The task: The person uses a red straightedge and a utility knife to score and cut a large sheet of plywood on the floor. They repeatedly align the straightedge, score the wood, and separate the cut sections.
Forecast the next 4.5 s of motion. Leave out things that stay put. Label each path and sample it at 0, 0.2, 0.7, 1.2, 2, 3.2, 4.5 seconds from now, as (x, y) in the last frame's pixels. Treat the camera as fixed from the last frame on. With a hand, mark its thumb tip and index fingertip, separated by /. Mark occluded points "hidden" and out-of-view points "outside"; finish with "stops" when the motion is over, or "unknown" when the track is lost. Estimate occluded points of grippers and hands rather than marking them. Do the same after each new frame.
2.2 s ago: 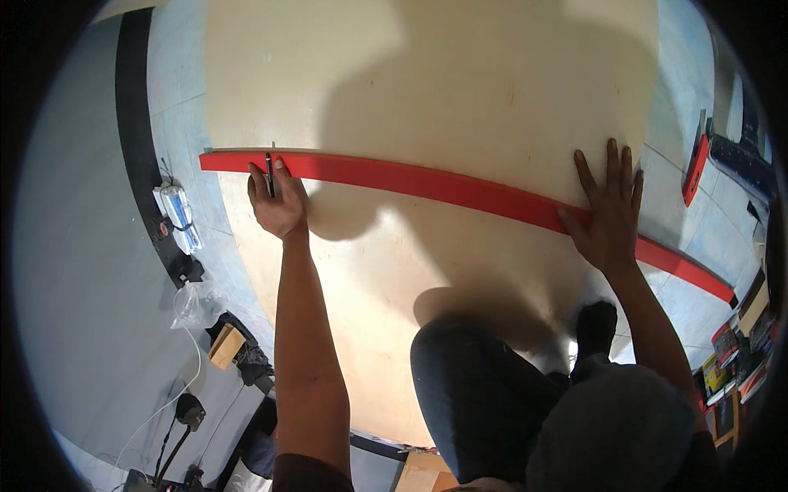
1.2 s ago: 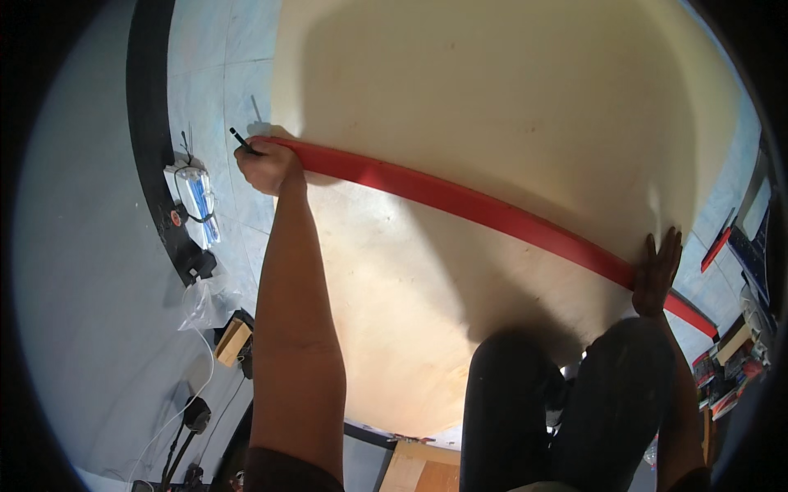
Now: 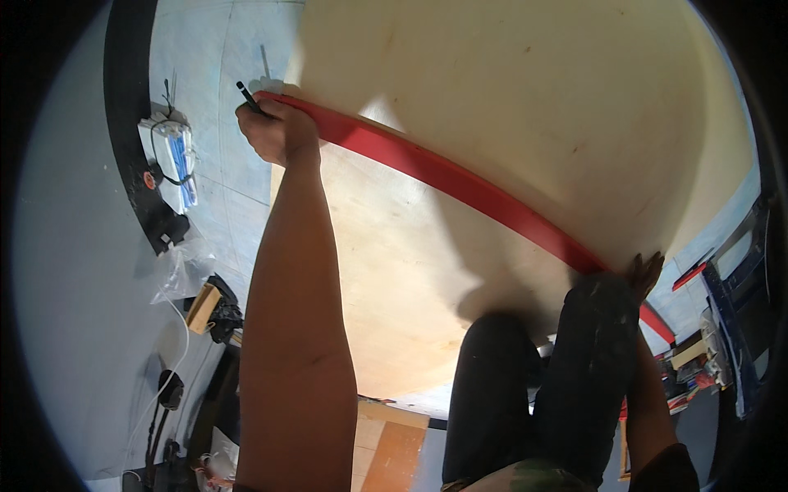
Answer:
long red straightedge: (486, 199) (483, 200) (513, 223) (496, 202) (464, 187) (427, 159) (308, 115)
black pencil: (250, 100) (250, 103) (231, 98) (254, 112) (256, 84) (280, 73) (275, 72)
red utility knife: (691, 274) (691, 274) (691, 274) (692, 274) (487, 32) (283, 175) (309, 107)
left hand: (260, 96)/(260, 107) (258, 101)/(258, 111) (248, 93)/(239, 115) (253, 92)/(261, 107) (258, 82)/(259, 91) (273, 78)/(271, 75) (268, 80)/(259, 72)
right hand: (634, 261)/(645, 250) (634, 263)/(647, 252) (655, 278)/(675, 264) (700, 270)/(701, 278) (461, 44)/(456, 45) (280, 189)/(285, 187) (324, 135)/(296, 94)

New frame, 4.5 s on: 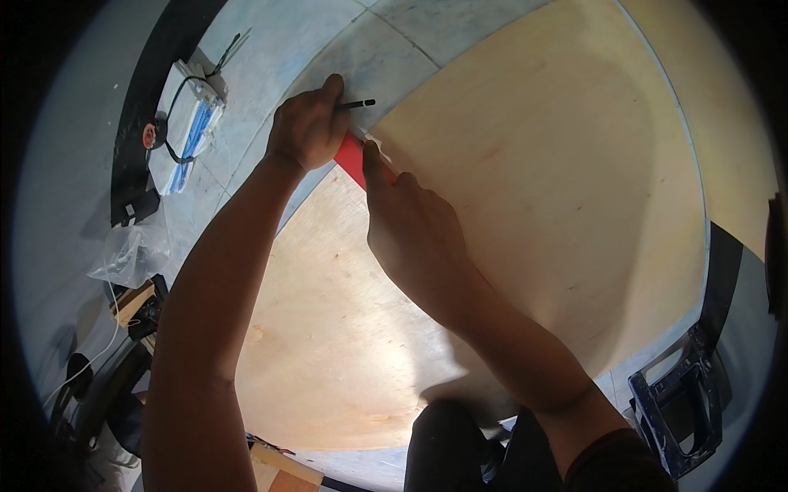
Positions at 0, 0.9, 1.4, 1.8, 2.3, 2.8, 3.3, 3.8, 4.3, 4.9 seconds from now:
long red straightedge: (357, 166) (369, 176) (397, 207) (467, 281) (473, 288) (488, 308) (516, 329) (540, 366) (537, 365) (535, 362)
black pencil: (352, 106) (356, 107) (355, 108) (348, 106) (379, 212) (439, 237) (484, 281) (477, 268) (468, 256) (471, 259)
red utility knife: (388, 170) (394, 175) (414, 161) (506, 293) (494, 288) (531, 312) (524, 302) (538, 319) (612, 392) (604, 385)
left hand: (341, 110)/(337, 95) (342, 112)/(339, 93) (340, 113)/(336, 95) (338, 109)/(332, 94) (398, 202)/(384, 203) (446, 225)/(402, 231) (510, 272)/(456, 265) (513, 263)/(453, 259) (522, 255)/(437, 246) (529, 259)/(438, 247)
right hand: (387, 204)/(380, 149) (402, 213)/(396, 166) (412, 194)/(420, 145) (488, 290)/(508, 287) (486, 287)/(503, 284) (514, 309)/(530, 304) (511, 304)/(525, 298) (523, 321)/(538, 309) (611, 373)/(599, 381) (606, 365)/(597, 374)

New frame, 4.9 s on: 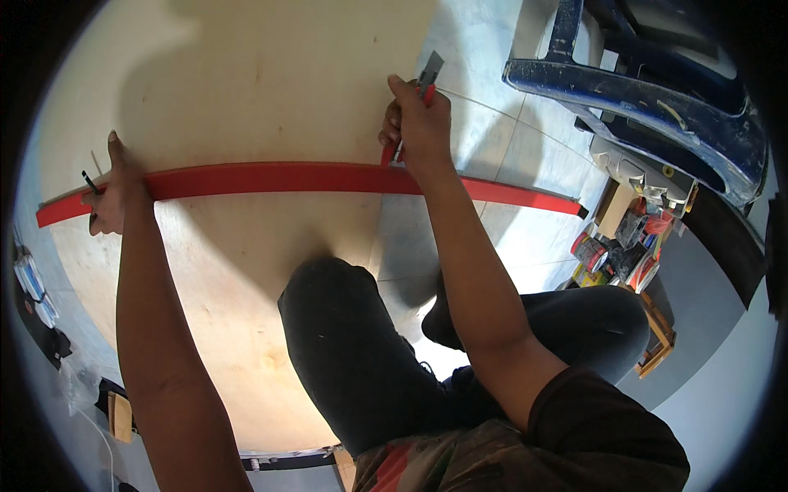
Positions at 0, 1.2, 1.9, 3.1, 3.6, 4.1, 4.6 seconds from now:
red utility knife: (416, 106) (412, 112) (431, 104) (394, 171) (392, 171) (395, 170) (415, 174)
right hand: (392, 82)/(395, 106) (398, 93)/(396, 117) (414, 79)/(415, 103) (405, 184)/(398, 165) (403, 181)/(389, 163) (409, 182)/(398, 165) (423, 185)/(418, 169)

